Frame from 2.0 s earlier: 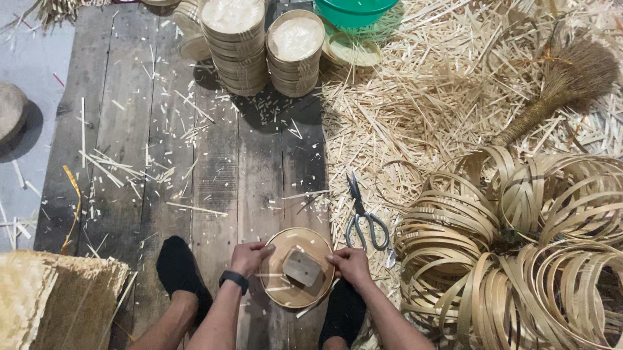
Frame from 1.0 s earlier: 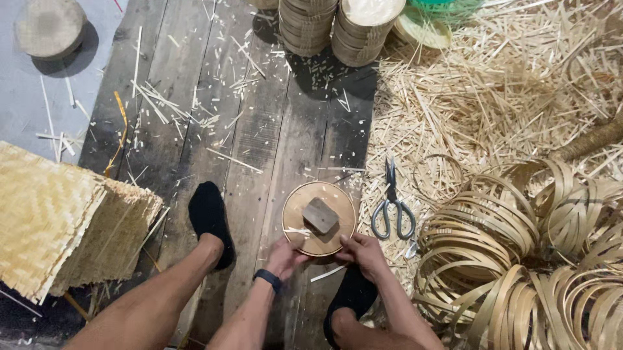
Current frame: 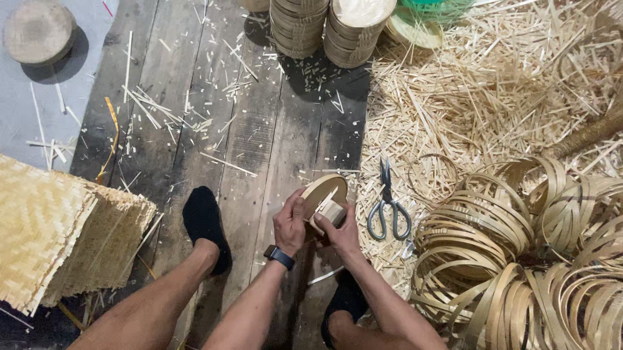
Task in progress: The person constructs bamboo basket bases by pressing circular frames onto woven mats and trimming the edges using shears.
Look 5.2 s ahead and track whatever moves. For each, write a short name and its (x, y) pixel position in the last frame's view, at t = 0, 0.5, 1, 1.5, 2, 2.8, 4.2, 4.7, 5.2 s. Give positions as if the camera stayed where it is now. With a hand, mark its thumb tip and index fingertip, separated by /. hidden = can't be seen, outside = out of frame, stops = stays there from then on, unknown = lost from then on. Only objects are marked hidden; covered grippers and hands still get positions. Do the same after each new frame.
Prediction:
round wooden mold with block handle: (324, 202) (328, 203) (331, 219) (366, 226) (361, 232) (359, 231) (331, 197) (343, 216) (319, 209)
shallow round bamboo basket: (321, 202) (324, 203) (309, 213) (221, 101) stops
woven bamboo mat: (31, 229) (31, 229) (31, 229) (31, 229) (31, 229) (31, 229) (31, 229) (21, 215) (2, 228)
thin bamboo strip: hidden hidden hidden (286, 224) (282, 216) (276, 201) (147, 33) stops
left hand: (300, 199)/(302, 189) (306, 196)/(308, 187) (288, 190)/(291, 186) (254, 209)/(250, 206) (255, 215)/(256, 217) (312, 227)/(302, 210) (224, 181)/(227, 160) (90, 231)/(47, 211) (231, 256)/(226, 227)
right hand: (317, 215)/(337, 201) (322, 218)/(338, 209) (340, 222)/(344, 213) (379, 230)/(371, 228) (371, 237)/(368, 230) (368, 237)/(366, 231) (343, 210)/(338, 199) (368, 233)/(366, 231) (338, 235)/(327, 236)

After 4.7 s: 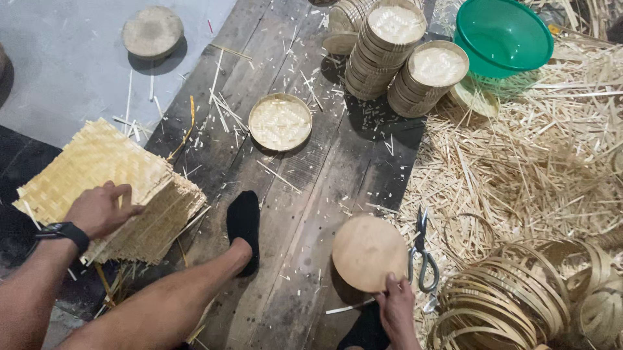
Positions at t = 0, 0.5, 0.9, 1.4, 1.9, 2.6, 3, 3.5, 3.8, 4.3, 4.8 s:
round wooden mold with block handle: (370, 253) (349, 241) (352, 240) (355, 240) hidden hidden hidden hidden hidden hidden hidden
woven bamboo mat: (92, 180) (88, 188) (87, 186) (305, 183) (353, 245) (351, 242) (351, 242) (354, 242) (354, 239) (349, 238) (348, 233)
left hand: (151, 208)/(122, 182) (273, 263)/(273, 235) (96, 179)/(83, 169) (284, 225)/(288, 223) (324, 236)/(309, 219) (317, 231)/(309, 227) (317, 231)/(309, 225) (339, 280)/(330, 281) (337, 279)/(334, 276) (330, 275)/(330, 275) (376, 332)/(367, 326)
right hand: (393, 276)/(390, 273) (364, 270)/(350, 269) (361, 276)/(350, 284) (388, 267)/(379, 269) (381, 259)/(384, 255) (384, 258)/(391, 255) (384, 257)/(389, 254) (384, 257)/(390, 255) (384, 255)/(389, 252) (476, 294)/(482, 290) outside

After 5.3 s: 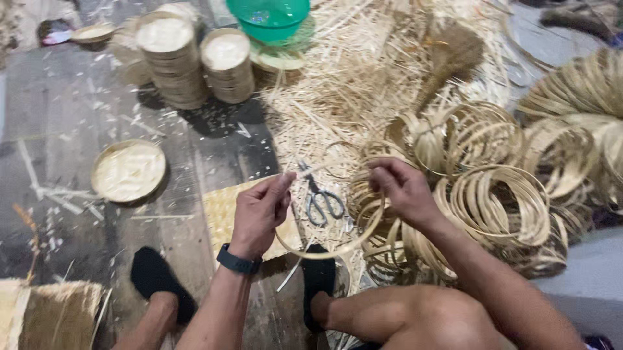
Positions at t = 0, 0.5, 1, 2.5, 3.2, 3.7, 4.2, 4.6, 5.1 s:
bamboo hoop: (329, 207) (289, 275) (274, 271) (236, 205) (253, 222) stops
left hand: (285, 179)/(297, 179) (234, 191)/(250, 233) (213, 202)/(238, 235) (182, 200)/(193, 209) (219, 231)/(213, 230) (220, 231)/(214, 232) (222, 234)/(214, 232) (219, 230)/(215, 232) (223, 219)/(216, 219)
right hand: (374, 170)/(369, 170) (255, 234)/(249, 223) (232, 232)/(237, 222) (277, 172)/(274, 186) (283, 206)/(286, 200) (284, 205)/(287, 202) (283, 206)/(287, 203) (283, 207)/(287, 204) (266, 222)/(275, 203)

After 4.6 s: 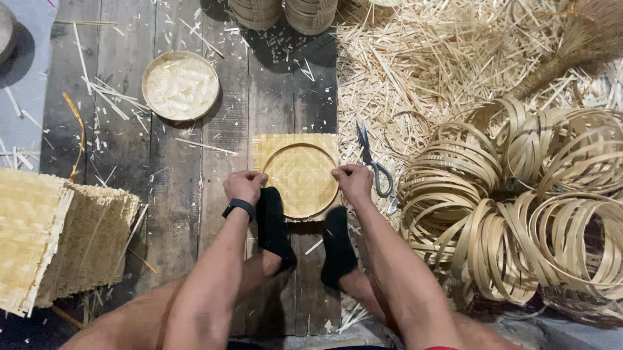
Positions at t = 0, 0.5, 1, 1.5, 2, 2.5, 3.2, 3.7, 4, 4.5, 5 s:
woven bamboo mat: (297, 178) (297, 178) (306, 169) (306, 165) (309, 173) (308, 178) (303, 174) (303, 176) (302, 174) (299, 182) (299, 182)
bamboo hoop: (300, 181) (302, 181) (305, 173) (304, 170) (309, 172) (308, 178) (305, 176) (303, 177) (302, 175) (299, 183) (299, 183)
left hand: (264, 177)/(258, 178) (270, 167)/(262, 165) (306, 142)/(305, 141) (306, 136)/(306, 136) (312, 132)/(309, 134) (311, 137)/(305, 141) (279, 154)/(272, 154) (272, 152)/(270, 154) (270, 154)/(268, 155) (266, 165)/(263, 172) (267, 171)/(265, 174)
right hand: (335, 172)/(340, 170) (317, 185)/(330, 167) (284, 210)/(287, 185) (288, 210)/(287, 191) (321, 139)/(319, 137) (319, 138)/(325, 158) (289, 138)/(302, 140) (288, 137)/(303, 144) (276, 150)/(280, 146) (266, 150)/(278, 155) (348, 138)/(357, 134)

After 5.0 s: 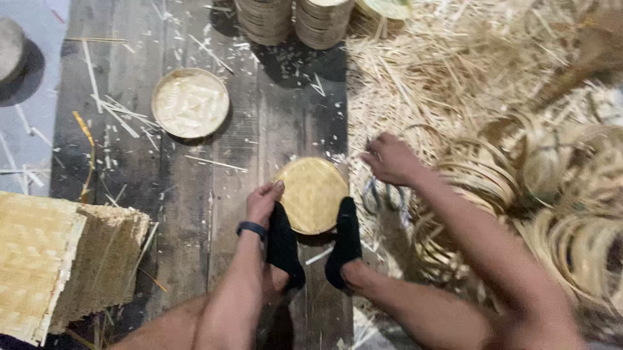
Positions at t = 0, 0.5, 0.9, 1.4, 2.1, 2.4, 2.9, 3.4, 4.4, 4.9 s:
round wooden mold with block handle: hidden (325, 174) (317, 189) (317, 179) (326, 182) (329, 182) (333, 184) (332, 188) (328, 191) (327, 191)
woven bamboo mat: (311, 195) (325, 179) (315, 190) (317, 182) (324, 181) (326, 182) (332, 183) (332, 188) (326, 189) (327, 191)
bamboo hoop: (311, 196) (325, 180) (317, 191) (318, 182) (326, 183) (329, 184) (333, 185) (332, 189) (328, 192) (327, 192)
gray-handled shears: (382, 187) (382, 187) (378, 178) (385, 193) (376, 197) (367, 186) (368, 181) (365, 185) stops
left hand: (278, 184)/(277, 186) (323, 211)/(324, 208) (336, 216)/(312, 179) (342, 197)/(336, 171) (340, 205)/(330, 176) (346, 193)/(320, 166) (343, 197)/(328, 163) (342, 204)/(333, 168) (334, 201)/(323, 164) (325, 205)/(334, 171)
right hand: (362, 156)/(370, 150) (392, 216)/(392, 219) (380, 206)/(395, 189) (378, 203)/(389, 205) (377, 206)/(391, 207) (378, 198)/(391, 188) (378, 189)/(390, 184) stops

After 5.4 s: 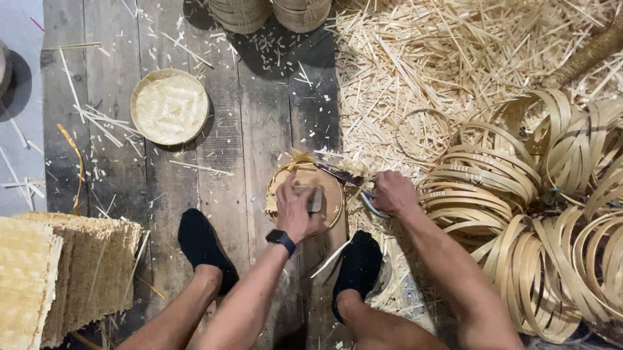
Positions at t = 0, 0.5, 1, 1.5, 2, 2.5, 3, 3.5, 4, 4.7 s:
gray-handled shears: (357, 181) (362, 183) (352, 182) (357, 183) (351, 185) (348, 181) (349, 184) (349, 183) (347, 184) (373, 166)
left hand: (321, 217)/(317, 178) (319, 219)/(324, 194) (323, 217)/(302, 182) (316, 219)/(298, 187) (314, 226)/(305, 186) (324, 225)/(310, 183) (316, 219)/(302, 183) (309, 225)/(312, 188) (309, 224)/(318, 195) (295, 182)/(281, 171)
right hand: (367, 193)/(383, 185) (370, 194)/(385, 190) (367, 191)/(376, 179) (377, 190)/(379, 184) (363, 194)/(378, 186) (363, 192)/(376, 180) (364, 195)/(376, 182) (360, 194)/(374, 183) (364, 199)/(371, 180) (371, 192)/(389, 174)

